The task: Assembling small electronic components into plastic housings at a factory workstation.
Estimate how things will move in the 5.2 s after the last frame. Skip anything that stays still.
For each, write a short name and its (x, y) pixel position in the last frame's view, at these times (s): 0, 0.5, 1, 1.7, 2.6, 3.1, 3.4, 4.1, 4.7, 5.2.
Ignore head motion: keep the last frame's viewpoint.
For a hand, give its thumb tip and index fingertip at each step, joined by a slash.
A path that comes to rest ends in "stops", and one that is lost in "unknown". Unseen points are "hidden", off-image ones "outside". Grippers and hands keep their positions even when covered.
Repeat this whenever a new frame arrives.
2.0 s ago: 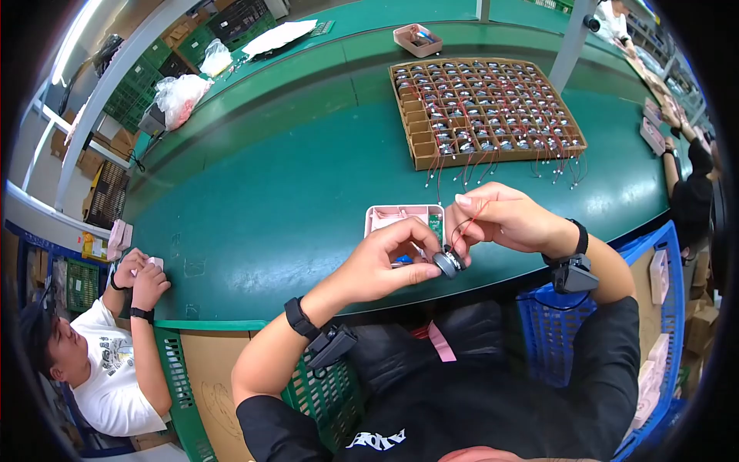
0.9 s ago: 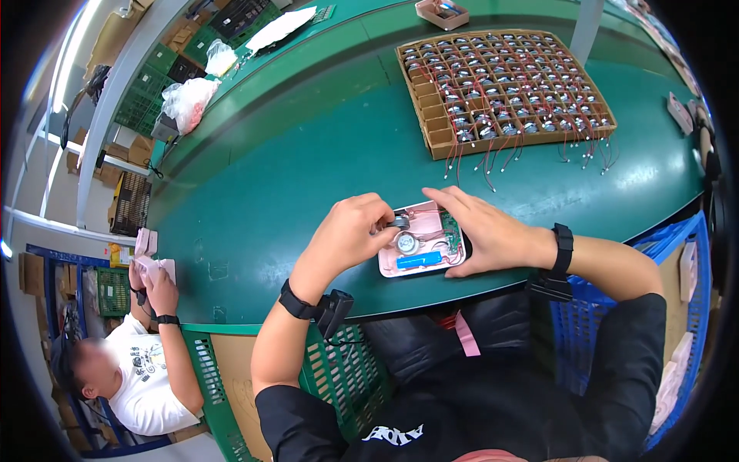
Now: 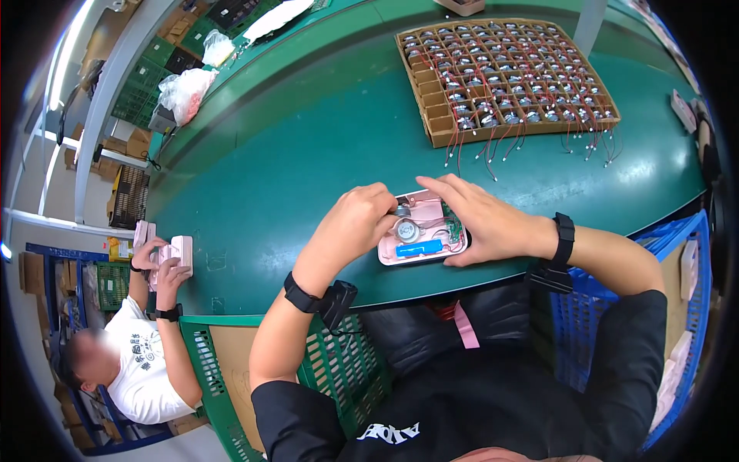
left hand: (392, 220)/(388, 212) (394, 206)/(393, 203) (397, 202)/(394, 199) (441, 182)/(443, 174) (443, 207)/(442, 200) (440, 214)/(440, 209) (441, 216)/(442, 211) (438, 214)/(437, 207) (444, 222)/(449, 214) (438, 214)/(437, 208)
right hand: (451, 262)/(421, 180) (456, 260)/(415, 189) (454, 259)/(416, 174) (456, 256)/(454, 212) (462, 246)/(448, 233) (467, 237)/(454, 230) (464, 237)/(455, 229) (462, 238)/(468, 234) stops

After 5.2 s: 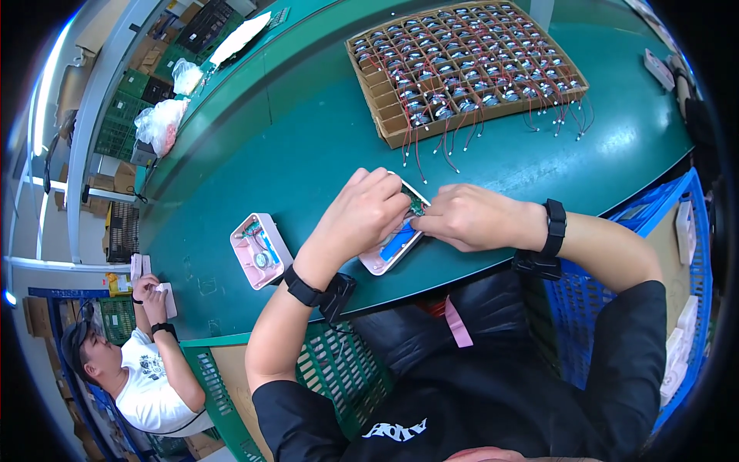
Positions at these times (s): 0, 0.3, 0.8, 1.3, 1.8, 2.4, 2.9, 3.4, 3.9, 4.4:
pink plastic housing with blue battery: (390, 225) (390, 224) (390, 225) (390, 230) (391, 227) (384, 228) (385, 227) (380, 226) (379, 222) (382, 239)

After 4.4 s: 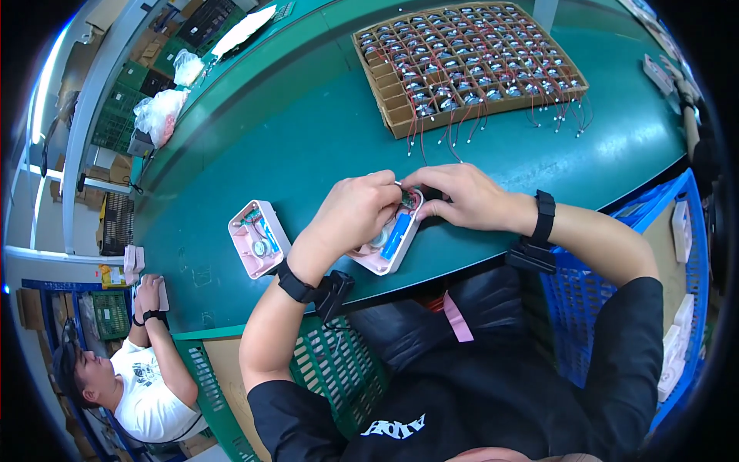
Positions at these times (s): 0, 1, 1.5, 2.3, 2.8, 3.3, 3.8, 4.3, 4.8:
pink plastic housing with blue battery: (386, 229) (382, 229) (414, 213) (411, 213) (397, 226) (393, 229) (390, 230) (389, 234) (385, 234)
left hand: (396, 209)/(396, 206) (392, 201)/(389, 201) (391, 216)/(393, 205) (392, 200)/(396, 197) (389, 198)/(387, 192) (405, 208)/(403, 200) (392, 209)/(389, 204) stops
right hand: (416, 220)/(407, 183) (415, 230)/(404, 187) (424, 241)/(408, 187) (432, 224)/(419, 193) (431, 219)/(422, 198) (411, 200)/(412, 210) (414, 212)/(417, 197) (416, 227)/(413, 204) (419, 226)/(413, 199)

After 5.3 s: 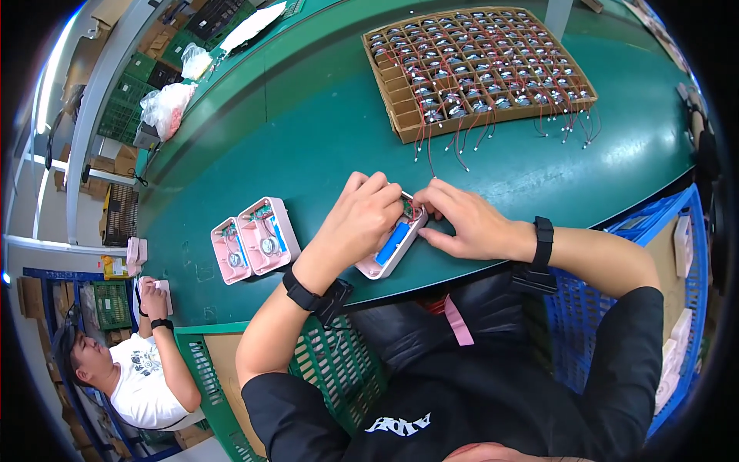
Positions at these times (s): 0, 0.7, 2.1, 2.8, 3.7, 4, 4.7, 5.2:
pink plastic housing with blue battery: (389, 236) (393, 233) (294, 55) stops
pink plastic housing with blue battery: (268, 236) (268, 236) (402, 222) (409, 243) (398, 230) (401, 225) (401, 227) (401, 233)
small round speaker with wires: hidden hidden hidden (366, 234) (368, 209) (378, 208) (380, 212) hidden
left hand: (394, 219)/(396, 212) (380, 231)/(390, 216) (392, 263)/(391, 256) (375, 252)/(348, 229) (363, 218)/(353, 210) (375, 220)/(366, 213) (381, 212)/(375, 202) (422, 189)/(421, 181)
right hand: (426, 233)/(418, 207) (423, 253)/(418, 226) (432, 90)/(425, 86) (350, 184)/(356, 182) (422, 247)/(402, 175) (422, 263)/(398, 179) (420, 261)/(397, 178) (432, 252)/(421, 203)

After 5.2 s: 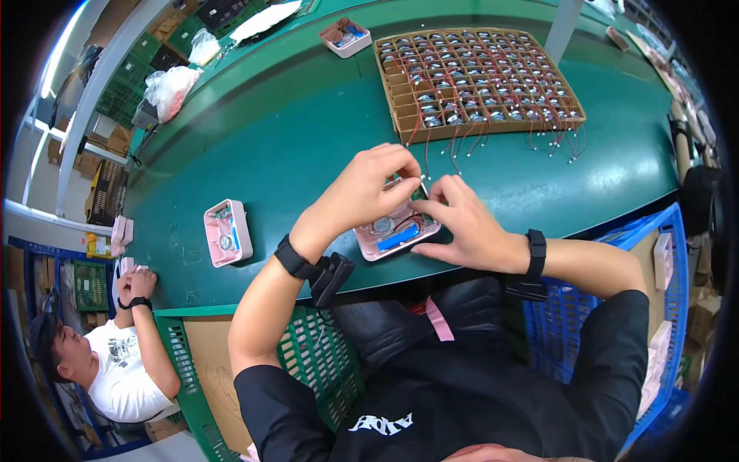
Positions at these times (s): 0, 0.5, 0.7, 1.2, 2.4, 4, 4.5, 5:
left hand: (418, 186)/(418, 178) (415, 211)/(413, 205) (412, 218)/(408, 213) (412, 216)/(411, 216) (399, 215)/(410, 206) (404, 214)/(408, 208) (398, 213)/(406, 203) (395, 204)/(395, 196)
right hand: (422, 246)/(415, 199) (423, 248)/(413, 235) (426, 247)/(415, 237) (431, 249)/(420, 237) (412, 240)/(416, 210) (414, 241)/(412, 184) stops

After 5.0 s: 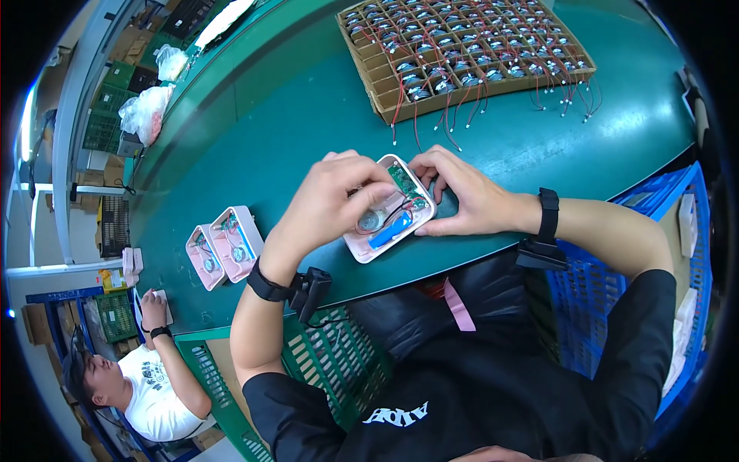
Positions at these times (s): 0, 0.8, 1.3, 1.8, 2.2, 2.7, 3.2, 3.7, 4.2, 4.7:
pink plastic housing with blue battery: (388, 209) (386, 209) (386, 208) (390, 209) (389, 212) (393, 205) (387, 191) (414, 174) (295, 117) (264, 37)
pink plastic housing with blue battery: (238, 243) (238, 243) (238, 243) (238, 243) (238, 243) (238, 243) (238, 243) (238, 243) (236, 238) (276, 216)
left hand: (388, 200)/(387, 190) (380, 177)/(384, 165) (386, 178)/(389, 169) (397, 198)/(397, 189) (398, 210)/(400, 201) (408, 209)/(410, 200) (421, 210)/(420, 199) (432, 189)/(429, 180) (272, 239)/(254, 239) (298, 238)/(286, 240)
right hand: (423, 235)/(408, 171) (423, 235)/(410, 170) (424, 234)/(411, 170) (424, 233)/(410, 170) (423, 233)/(408, 171) (422, 228)/(410, 168) (427, 218)/(418, 166) (434, 202)/(403, 131) (309, 127)/(296, 83) (375, 32)/(385, 23)

